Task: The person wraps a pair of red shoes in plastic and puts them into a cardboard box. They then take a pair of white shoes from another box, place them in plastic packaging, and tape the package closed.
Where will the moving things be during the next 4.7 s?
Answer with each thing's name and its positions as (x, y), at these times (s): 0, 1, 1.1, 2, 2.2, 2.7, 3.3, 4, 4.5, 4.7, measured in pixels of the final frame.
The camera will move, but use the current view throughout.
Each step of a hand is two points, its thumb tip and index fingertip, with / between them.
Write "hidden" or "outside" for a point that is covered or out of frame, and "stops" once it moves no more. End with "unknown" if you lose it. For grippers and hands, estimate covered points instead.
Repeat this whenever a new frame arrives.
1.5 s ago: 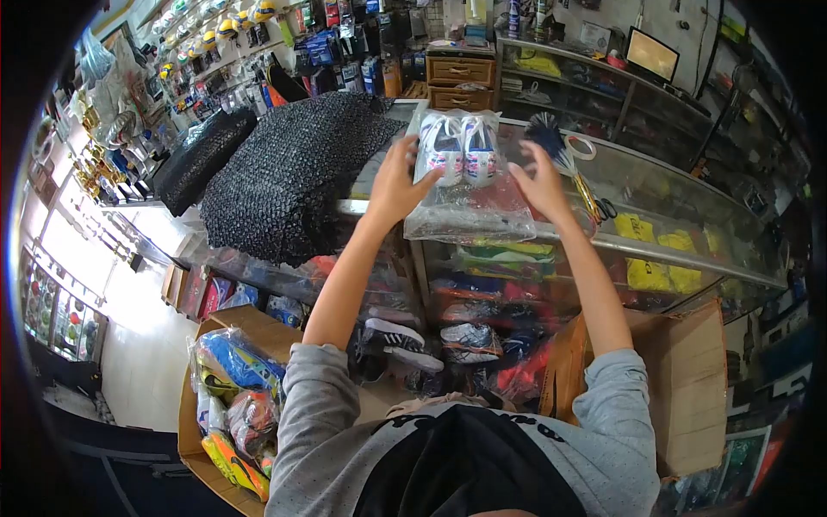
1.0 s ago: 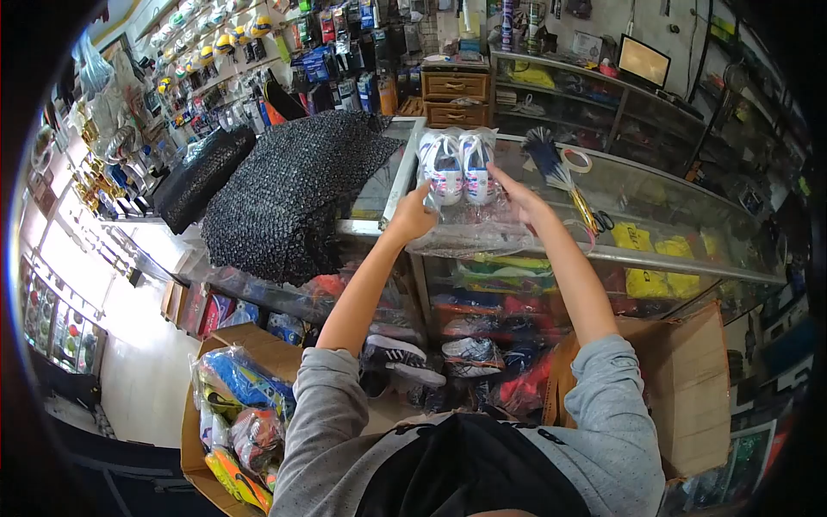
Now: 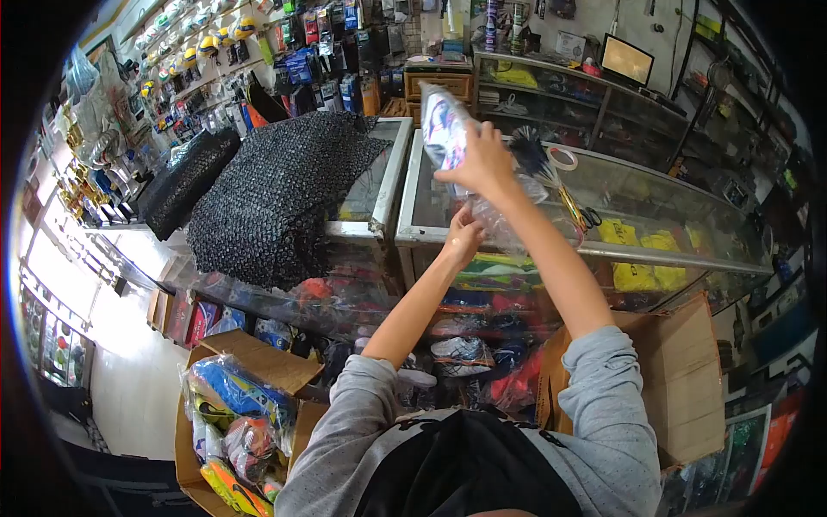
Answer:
pair of white shoes in a clear plastic bag: (450, 142) (447, 174) (447, 175) (430, 169) (429, 173) (441, 177) (445, 184) (449, 187) stops
left hand: (485, 219)/(485, 196) (399, 188)/(389, 181) (408, 171)/(391, 171) (410, 177)/(391, 169) (408, 175)/(394, 167) (424, 252)/(404, 205) (391, 256)/(391, 246) (405, 269)/(407, 263) (403, 276)/(403, 272) (404, 273)/(403, 270)
right hand: (441, 176)/(468, 124) (478, 153)/(495, 135) (485, 158)/(507, 149) (438, 187)/(459, 161) (441, 187)/(466, 157) (471, 227)/(488, 190) (509, 249)/(511, 238) (515, 269)/(514, 254) (522, 270)/(527, 267) (525, 267)/(527, 265)

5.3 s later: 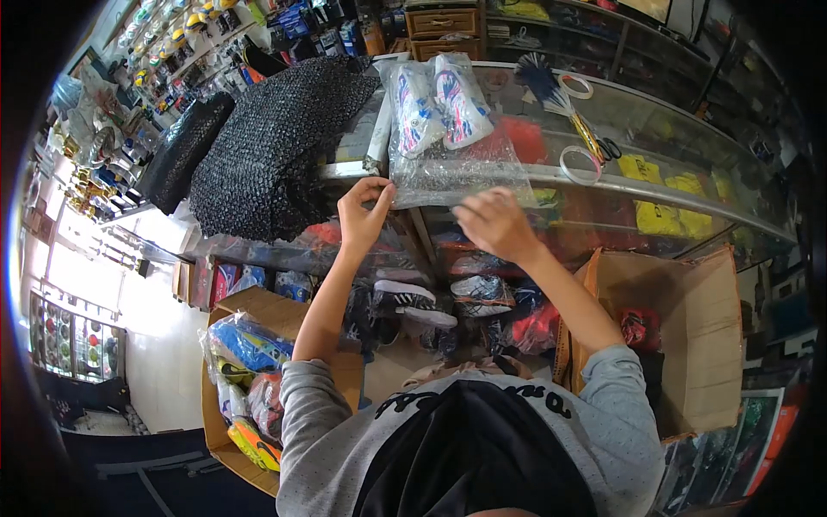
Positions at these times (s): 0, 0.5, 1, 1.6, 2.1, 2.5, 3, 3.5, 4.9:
left hand: (390, 188)/(389, 185) (400, 203)/(395, 190) (388, 201)/(390, 193) (370, 182)/(368, 185) (375, 190)/(364, 185) (390, 195)/(393, 186) (389, 177)/(385, 176) (392, 175)/(379, 169) (401, 162)/(396, 165)
right hand: (467, 222)/(459, 211) (454, 203)/(442, 191) (517, 200)/(512, 188) (498, 203)/(499, 192) (499, 198)/(486, 185) (508, 197)/(500, 187) (510, 176)/(512, 168) (459, 187)/(445, 175) (495, 154)/(505, 147)

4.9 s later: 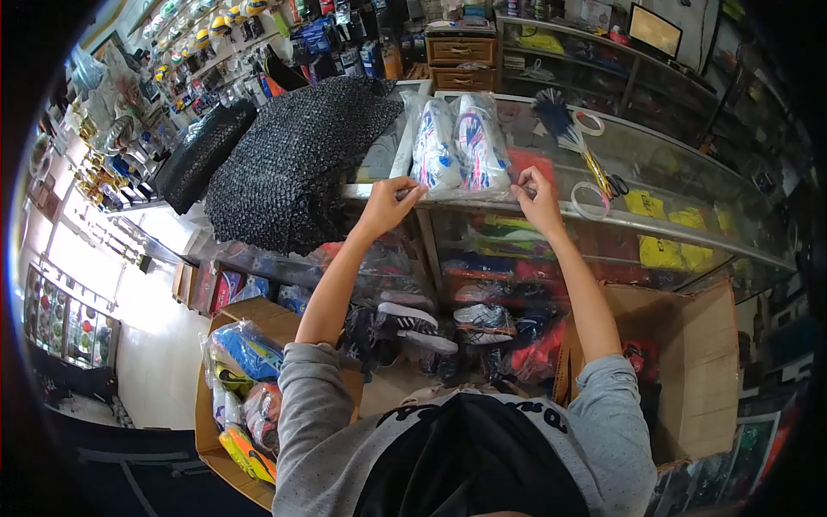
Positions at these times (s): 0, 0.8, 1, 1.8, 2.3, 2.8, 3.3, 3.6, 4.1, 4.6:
pair of white shoes in a clear plastic bag: (460, 147) (456, 145) (457, 144) (460, 146) (460, 141) (452, 139) (447, 140) (447, 139) (440, 144) (442, 145)
left hand: (423, 188)/(417, 191) (429, 201)/(423, 196) (435, 209)/(428, 193) (430, 199)/(429, 195) (433, 190)/(424, 190) (434, 193)/(423, 166) (447, 197)/(444, 141) (439, 188)/(444, 144) stops
right hand: (511, 187)/(520, 180) (460, 193)/(463, 189) (461, 193)/(465, 190) (512, 194)/(515, 190) (504, 179)/(513, 161) (444, 189)/(440, 150) (446, 181)/(451, 147) (419, 197)/(421, 181) (404, 208)/(407, 201) (407, 207)/(408, 198)

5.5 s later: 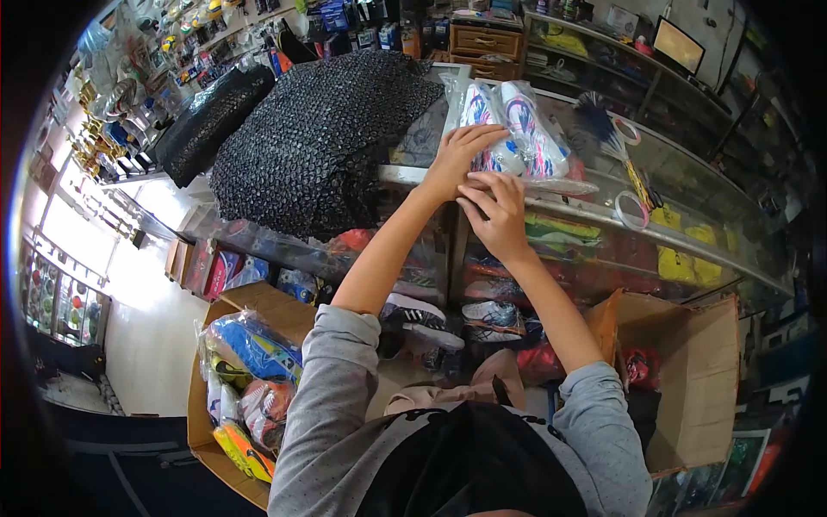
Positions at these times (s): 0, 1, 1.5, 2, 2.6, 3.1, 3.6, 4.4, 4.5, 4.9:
pair of white shoes in a clear plastic bag: (507, 133) (511, 133) (507, 132) (507, 132) (506, 132) (506, 133) (508, 132) (519, 129) (519, 129) (524, 133)
left hand: (494, 179)/(506, 134) (504, 185)/(506, 134) (497, 179)/(506, 133) (494, 176)/(505, 132) (494, 176)/(504, 131) (507, 182)/(507, 132) (497, 177)/(505, 131) (553, 186)/(554, 160) (553, 180)/(553, 152) (552, 177)/(551, 151)
right hand: (466, 199)/(468, 191) (476, 217)/(481, 215) (510, 177)/(523, 153) (506, 176)/(511, 152) (506, 172)/(507, 138) (513, 161)/(511, 139) (496, 185)/(502, 180) (563, 183)/(572, 162) (561, 181)/(572, 160) (568, 176)/(579, 156)

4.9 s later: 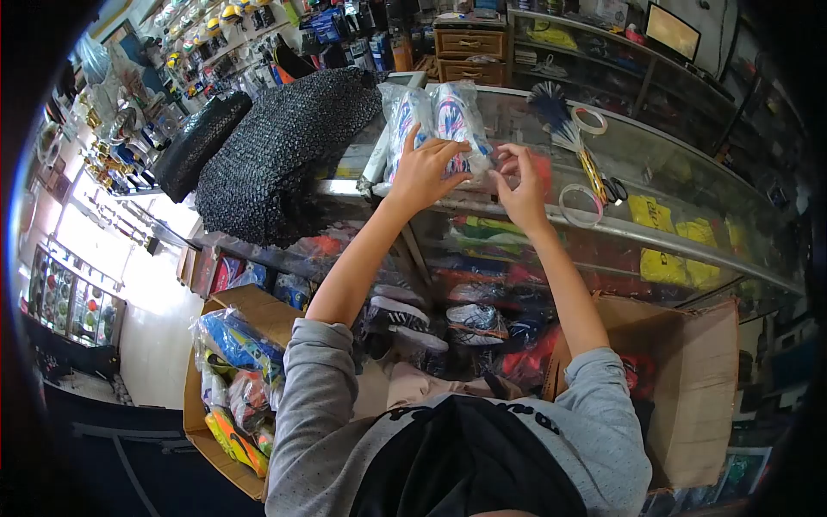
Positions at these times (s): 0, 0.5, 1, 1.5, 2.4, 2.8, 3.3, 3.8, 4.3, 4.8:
dark feather duster with a yellow handle: (569, 137) (569, 137) (569, 137) (569, 137) (568, 133) (472, 92) (436, 105) (536, 99) (442, 142) (493, 80)
right hand: (490, 173)/(500, 151) (481, 180)/(488, 172) (486, 172)/(494, 145) (480, 171)/(477, 142) (588, 179)/(595, 168) (527, 133)/(522, 120) (485, 104)/(489, 99) (566, 125)/(572, 136) (502, 137)/(507, 130) (513, 88)/(526, 90)

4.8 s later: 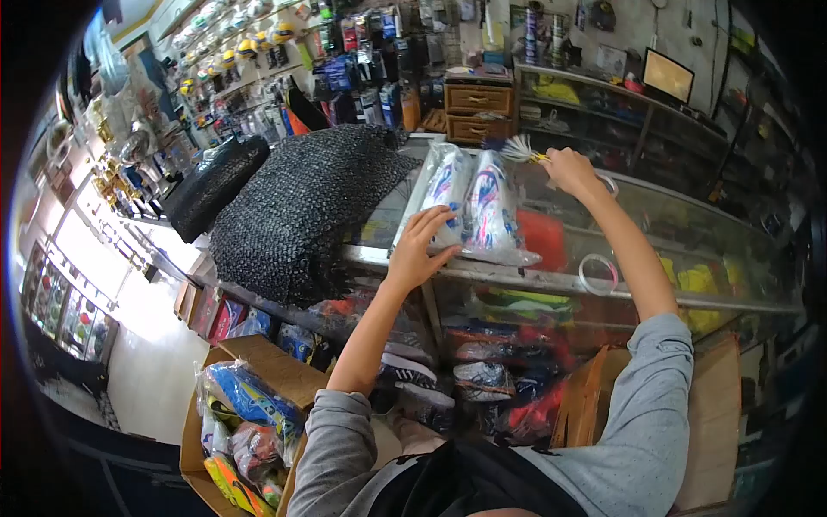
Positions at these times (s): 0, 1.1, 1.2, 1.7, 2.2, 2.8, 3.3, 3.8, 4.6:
pair of white shoes in a clear plastic bag: (468, 204) (489, 209) (498, 222) (497, 199) (459, 213) (467, 196) (472, 193) (476, 202) (480, 205)
dark feather duster with a yellow handle: (517, 150) (540, 228) (573, 210) (600, 179) (548, 188) (531, 188) (540, 169) (457, 201) (565, 205)
left hand: (457, 250)/(454, 216) (503, 247)/(506, 208) (514, 267)/(516, 226) (469, 200)/(454, 181) (397, 216)/(346, 204) (443, 266)/(422, 226) (455, 245)/(462, 210) (455, 253)/(465, 217) (504, 260)/(525, 224)
right hand: (539, 161)/(550, 162) (570, 286)/(572, 277) (589, 255)/(594, 256) (607, 233)/(609, 241) (577, 241)/(575, 242) (561, 214)/(567, 215) (575, 217)/(581, 213) (520, 215)/(519, 205) (600, 247)/(602, 241)

